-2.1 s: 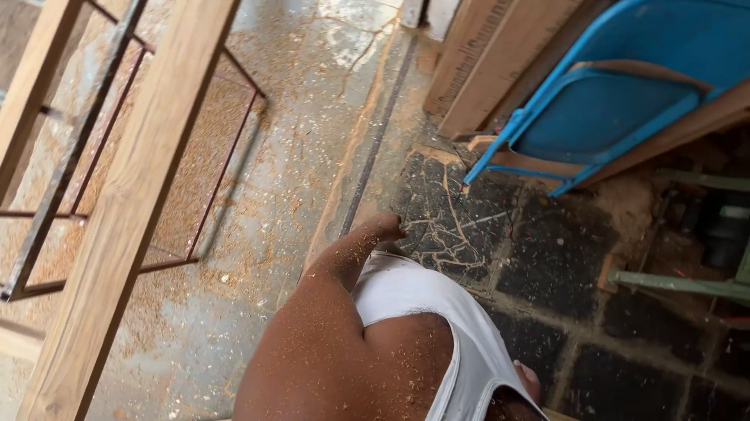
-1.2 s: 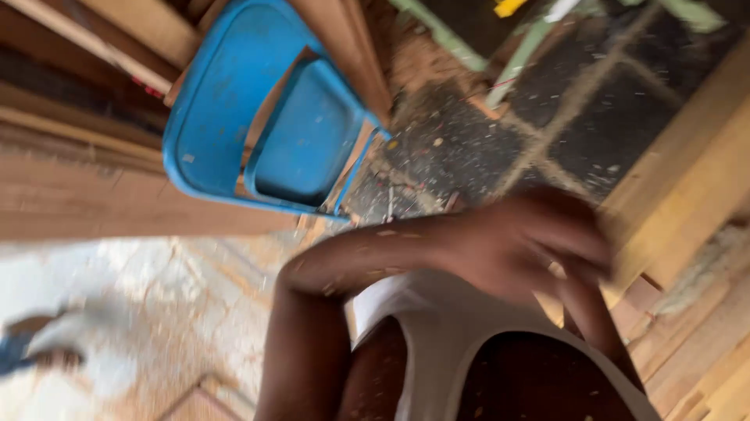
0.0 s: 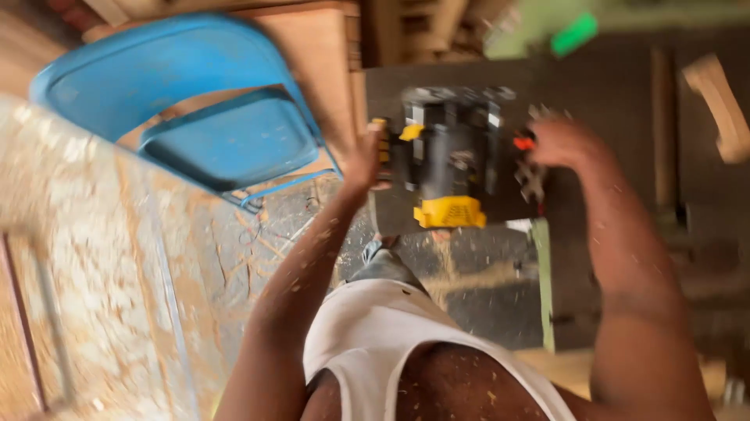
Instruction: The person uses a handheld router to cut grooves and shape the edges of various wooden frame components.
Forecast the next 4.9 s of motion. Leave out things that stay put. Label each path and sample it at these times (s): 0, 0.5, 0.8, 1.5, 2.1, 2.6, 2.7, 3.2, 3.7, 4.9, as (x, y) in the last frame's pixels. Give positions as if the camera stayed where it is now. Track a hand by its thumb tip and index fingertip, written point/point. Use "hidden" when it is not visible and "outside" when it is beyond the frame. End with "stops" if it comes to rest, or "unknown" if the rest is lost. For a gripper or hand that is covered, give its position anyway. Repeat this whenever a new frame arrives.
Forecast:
yellow and black handheld router: (451, 154) (591, 158) (629, 140) (508, 312) outside outside outside outside outside outside
left hand: (377, 129)/(378, 139) (545, 98)/(534, 114) (621, 123)/(560, 82) (544, 357)/(467, 312) outside outside outside outside outside outside
right hand: (534, 161)/(538, 144) (590, 195)/(592, 187) (540, 153)/(538, 138) (462, 293)/(444, 263) (334, 381)/(315, 387) (288, 407)/outside (280, 402)/outside (245, 394)/(209, 409) (259, 393)/(224, 408) (338, 381)/(322, 387)

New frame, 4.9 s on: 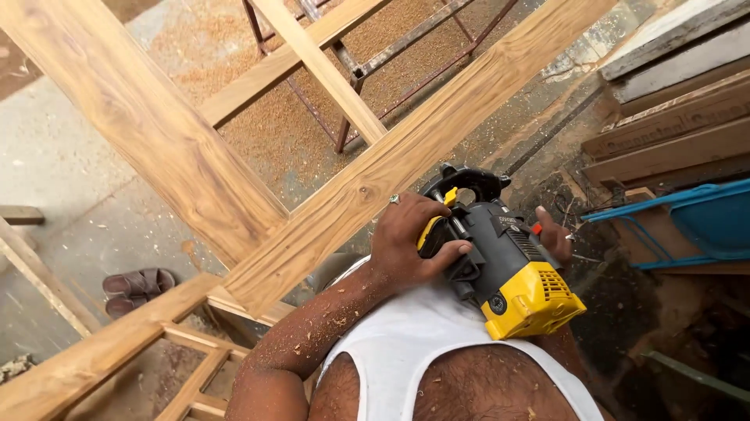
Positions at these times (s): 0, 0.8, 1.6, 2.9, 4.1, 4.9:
yellow and black handheld router: (498, 255) (511, 261) (501, 269) (458, 239) (331, 166) (306, 169)
left hand: (467, 248)/(446, 215) (484, 244)/(468, 209) (480, 246)/(466, 211) (414, 226)/(393, 201) (264, 158)/(264, 159) (243, 165)/(245, 168)
right hand: (532, 222)/(548, 202) (531, 235)/(548, 216) (519, 254)/(542, 234) (481, 219)/(498, 191) (379, 154)/(372, 133) (365, 159)/(356, 126)

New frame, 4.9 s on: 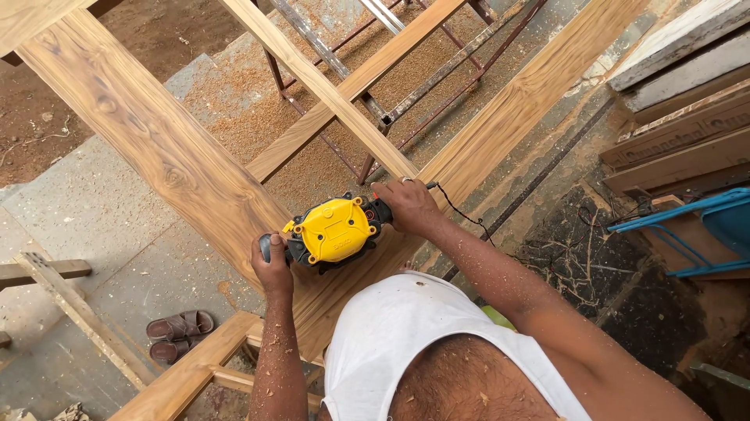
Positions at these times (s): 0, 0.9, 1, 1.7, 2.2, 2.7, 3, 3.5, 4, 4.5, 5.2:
yellow and black handheld router: (333, 232) (332, 239) (334, 237) (334, 230) (334, 236) (327, 242) (316, 248) (318, 249) (334, 254) (331, 252) (333, 235)
left hand: (276, 235)/(277, 235) (272, 247)/(275, 248) (276, 243)/(278, 243) (275, 239)/(278, 240) (271, 245)/(275, 245) (267, 258)/(272, 256) (260, 262)/(263, 257) (260, 265)/(266, 262) (280, 272)/(281, 268) (275, 268)/(278, 265) (275, 266)/(282, 265)
right hand: (388, 214)/(376, 186) (373, 111)/(387, 42) (378, 107)/(390, 45) (434, 173)/(423, 126) (386, 235)/(368, 196) (374, 212)/(357, 192) (366, 212)/(354, 197) (370, 212)/(355, 195) (381, 220)/(366, 200) (378, 216)/(365, 198) (362, 200)/(367, 195)

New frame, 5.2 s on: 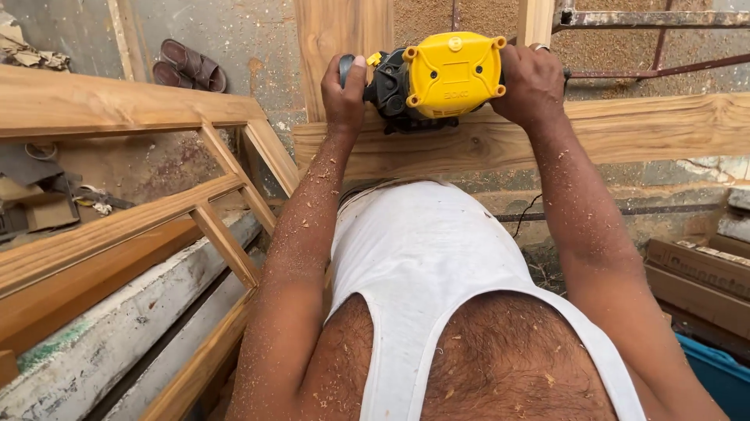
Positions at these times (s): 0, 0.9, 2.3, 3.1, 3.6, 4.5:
yellow and black handheld router: (436, 81) (408, 115) (393, 111) (404, 64) (406, 38) (410, 17)
left hand: (358, 61)/(360, 68) (329, 101)/(332, 103) (315, 90)/(321, 91) (320, 37)/(325, 41) (320, 9)/(326, 14) outside
right hand: (491, 69)/(504, 68) (457, 97)/(471, 87) (462, 93)/(468, 86) (465, 52)/(484, 49) (470, 29)/(491, 31) (485, 15)/(497, 16)

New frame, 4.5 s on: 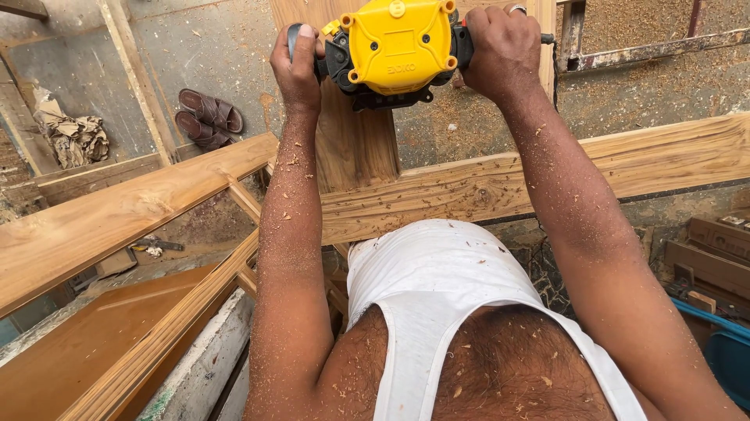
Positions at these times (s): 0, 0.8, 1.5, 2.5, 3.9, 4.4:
yellow and black handheld router: (394, 50) (393, 42) (399, 32) (456, 19) (572, 10) (590, 11)
left hand: (305, 32)/(314, 37) (305, 16)/(315, 20) outside/(319, 1) outside outside outside
right hand: (469, 35)/(481, 35) (471, 33)/(484, 27) (484, 32)/(491, 25) (526, 17)/(539, 19) (609, 34)/(641, 27) (623, 41)/(657, 30)

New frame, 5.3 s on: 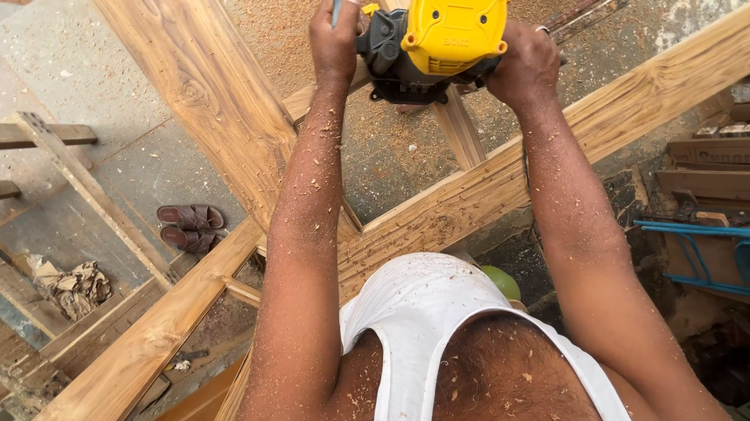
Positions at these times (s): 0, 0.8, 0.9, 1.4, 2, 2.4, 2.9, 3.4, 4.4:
yellow and black handheld router: (439, 42) (458, 98) (462, 109) (475, 151) (497, 173) (512, 187) (504, 186) (496, 181) (432, 210)
left hand: (351, 1)/(354, 12) (377, 62)/(376, 73) (380, 73)/(380, 84) (402, 118)/(399, 125) (431, 136)/(426, 139) (453, 148)/(445, 143) (448, 145)/(441, 144) (430, 145)/(425, 149) (364, 184)/(363, 187)
right hand: (483, 48)/(496, 39) (502, 99)/(517, 97) (504, 109)/(518, 108) (518, 155)/(529, 149) (525, 178)/(547, 173) (534, 197)/(554, 189) (534, 198)/(550, 190) (524, 188)/(544, 183) (477, 208)/(491, 201)

